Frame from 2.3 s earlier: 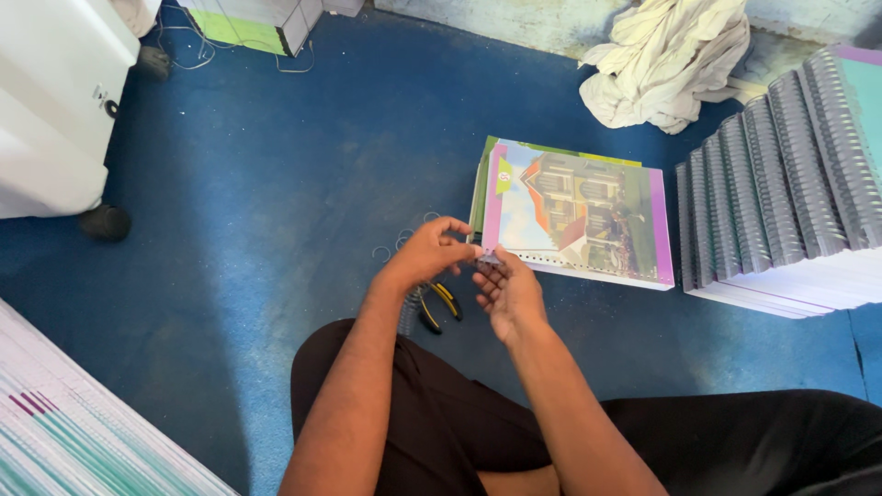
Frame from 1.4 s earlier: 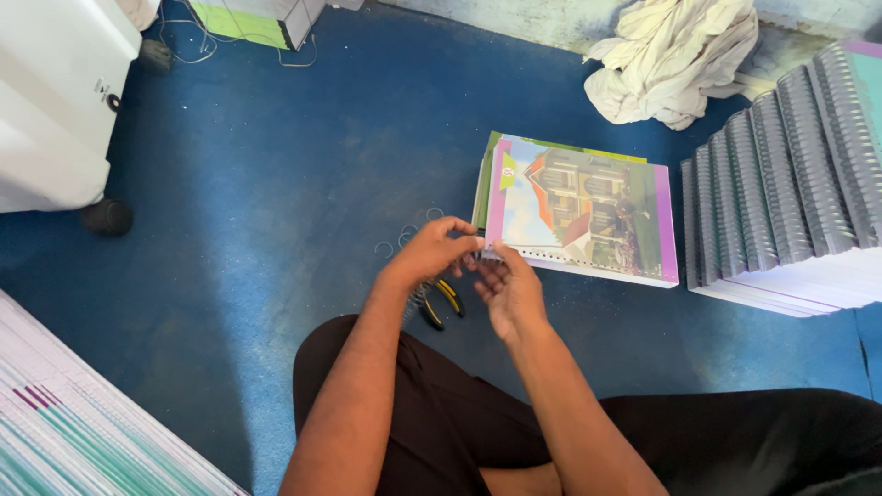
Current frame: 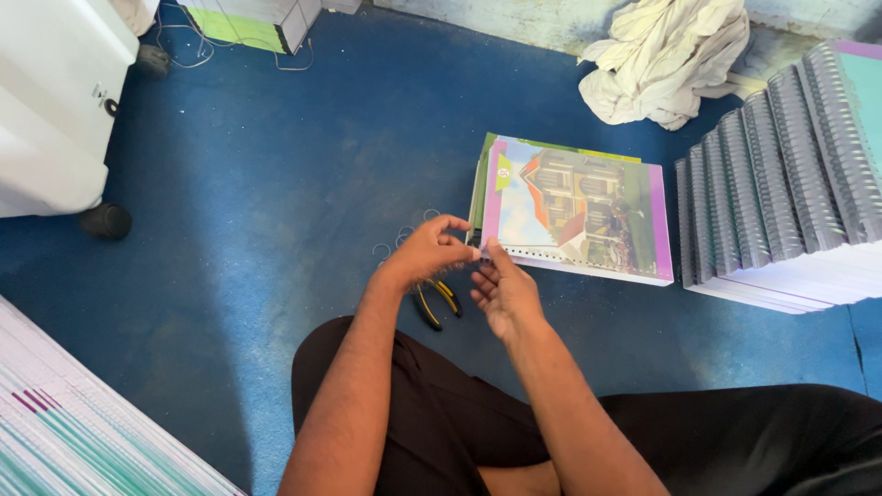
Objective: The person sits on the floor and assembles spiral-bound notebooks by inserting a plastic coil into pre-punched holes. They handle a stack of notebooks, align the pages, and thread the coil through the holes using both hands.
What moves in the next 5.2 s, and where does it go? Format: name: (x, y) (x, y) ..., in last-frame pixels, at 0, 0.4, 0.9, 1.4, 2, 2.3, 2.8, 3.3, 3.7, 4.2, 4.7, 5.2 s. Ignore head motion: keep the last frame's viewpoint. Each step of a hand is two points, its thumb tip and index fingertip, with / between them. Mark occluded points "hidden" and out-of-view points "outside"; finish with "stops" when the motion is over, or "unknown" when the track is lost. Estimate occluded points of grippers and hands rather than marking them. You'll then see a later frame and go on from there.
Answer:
left hand: (474, 255)/(470, 230) (476, 253)/(469, 235) (478, 255)/(465, 238) (473, 270)/(474, 229) (479, 250)/(470, 236) (482, 275)/(471, 230) (478, 250)/(469, 228) (479, 262)/(472, 226) (478, 248)/(470, 229) (478, 271)/(475, 226) (479, 261)/(471, 218) (478, 268)/(477, 224)
right hand: (493, 241)/(485, 258) (503, 247)/(485, 263) (508, 248)/(488, 255) (509, 246)/(487, 261) (496, 255)/(499, 247) (500, 246)/(497, 254) (492, 260)/(497, 251) (502, 240)/(487, 266) (513, 246)/(492, 250) (514, 243)/(488, 264) (512, 248)/(494, 253) (509, 245)/(492, 263)

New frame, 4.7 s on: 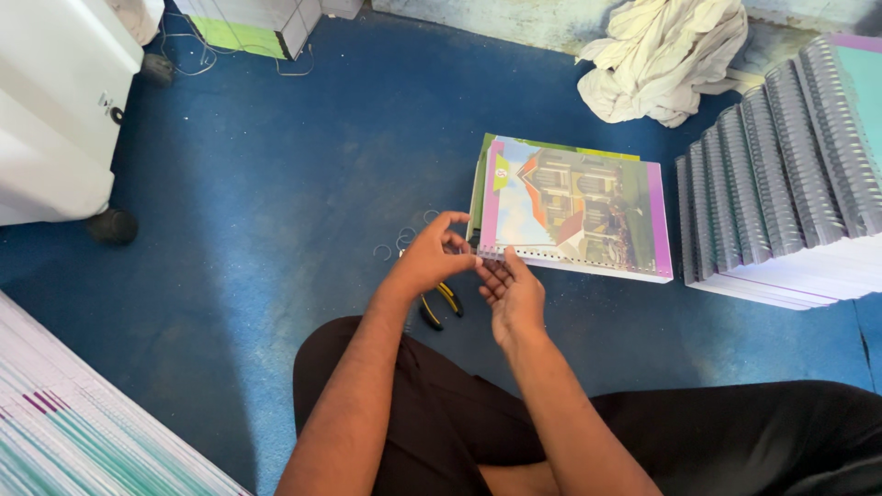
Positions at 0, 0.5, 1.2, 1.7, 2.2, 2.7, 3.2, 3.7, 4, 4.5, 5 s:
clear plastic spiral coil: (474, 255) (469, 255) (469, 255) (475, 260) (471, 256) (466, 256) (470, 256) (465, 254) (454, 253) (447, 255) (454, 252)
left hand: (478, 261)/(471, 218) (478, 268)/(477, 224) (480, 273)/(470, 224) (480, 261)/(471, 229) (479, 267)/(473, 229) (477, 270)/(474, 227) (474, 264)/(470, 223) (476, 271)/(470, 231) (474, 247)/(466, 230) (477, 248)/(475, 259) (488, 254)/(484, 249)
right hand: (512, 248)/(494, 253) (509, 245)/(492, 263) (507, 245)/(501, 257) (498, 256)/(503, 250) (503, 245)/(492, 255) (500, 247)/(489, 263) (520, 247)/(498, 252) (519, 247)/(493, 266) (518, 244)/(495, 267) (528, 246)/(506, 264) (551, 250)/(531, 254)

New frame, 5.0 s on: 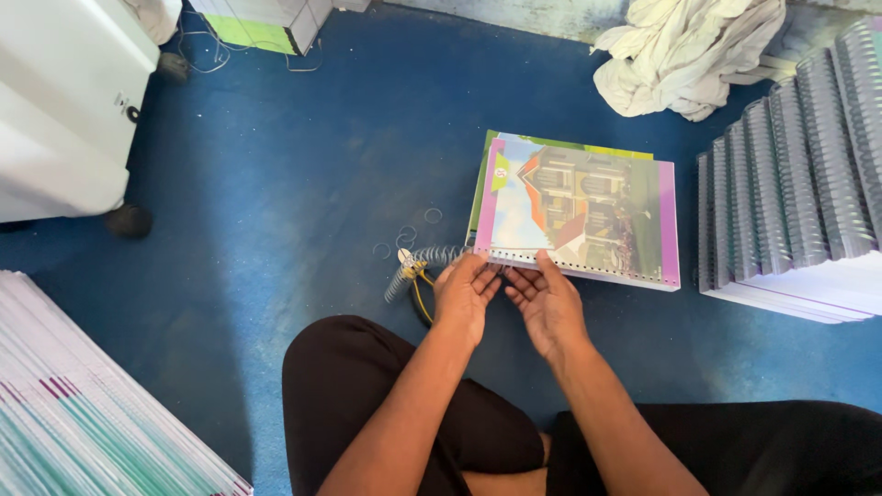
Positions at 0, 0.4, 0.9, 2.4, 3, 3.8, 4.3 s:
left hand: (480, 256)/(478, 250) (493, 263)/(491, 256) (497, 256)/(494, 265) (487, 266)/(482, 259) (495, 263)/(460, 256) (488, 260)/(459, 256) (468, 273)/(435, 267)
right hand: (544, 254)/(525, 256) (559, 258)/(539, 262) (533, 281)/(534, 268) (526, 270)/(522, 276) (539, 267)/(523, 278) (528, 268)/(513, 271) (529, 267)/(516, 271)

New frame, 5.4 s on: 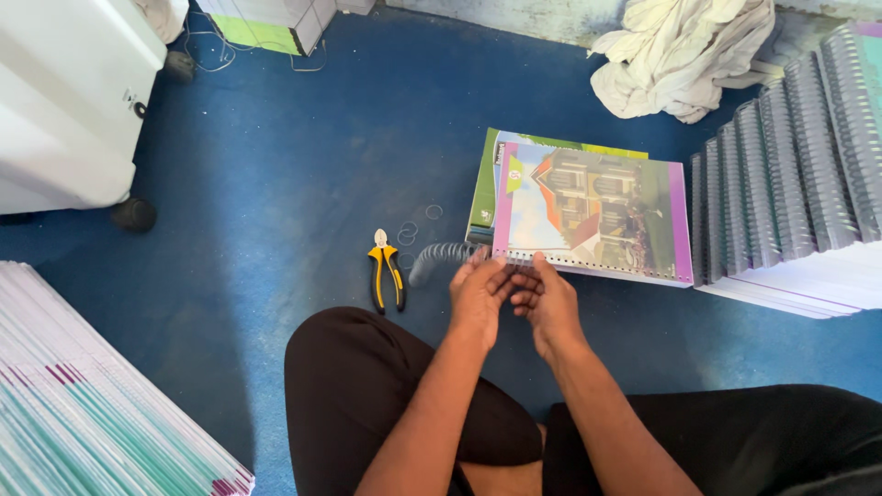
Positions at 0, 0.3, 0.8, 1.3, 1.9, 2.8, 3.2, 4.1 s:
left hand: (497, 256)/(496, 248) (499, 259)/(494, 253) (491, 251)/(491, 245) (497, 258)/(489, 250) (482, 257)/(480, 251) (477, 255)/(483, 250) (489, 256)/(475, 253) (493, 253)/(498, 259)

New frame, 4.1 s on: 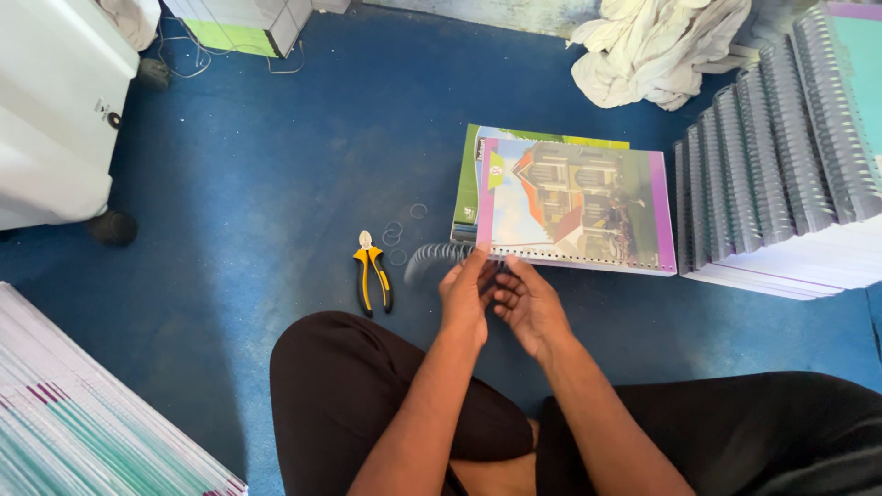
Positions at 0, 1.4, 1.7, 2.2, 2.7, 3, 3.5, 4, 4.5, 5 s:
left hand: (480, 248)/(485, 254) (485, 252)/(489, 253) (479, 249)/(482, 255) (476, 252)/(467, 249) (461, 246)/(473, 246) (475, 257)/(464, 249) (466, 246)/(477, 246) (477, 258)/(469, 247) (472, 246)/(485, 250) (483, 247)/(488, 262)
right hand: (515, 258)/(505, 269) (535, 254)/(509, 263) (529, 252)/(505, 267) (538, 249)/(511, 261) (517, 262)/(514, 262) (523, 251)/(513, 267) (508, 267)/(509, 262) (515, 256)/(509, 271) (511, 260)/(506, 277) (532, 254)/(516, 261)

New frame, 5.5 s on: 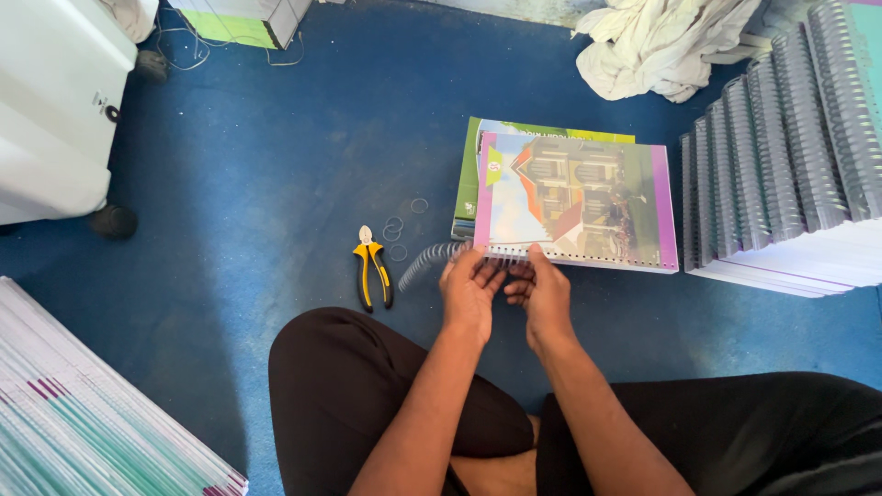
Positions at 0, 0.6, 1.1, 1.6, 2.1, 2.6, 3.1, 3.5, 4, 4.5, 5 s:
left hand: (477, 249)/(477, 241) (481, 251)/(473, 244) (470, 239)/(480, 248) (477, 252)/(455, 245) (470, 248)/(479, 243) (483, 245)/(474, 246) (474, 252)/(470, 242) (476, 241)/(478, 250) stops
right hand: (536, 247)/(516, 262) (538, 245)/(518, 267) (517, 259)/(519, 248) (523, 254)/(514, 251) (516, 256)/(513, 257) (507, 268)/(508, 258) (516, 252)/(508, 270) (520, 258)/(510, 261) (528, 244)/(511, 267) (538, 249)/(518, 259) (546, 246)/(518, 268)

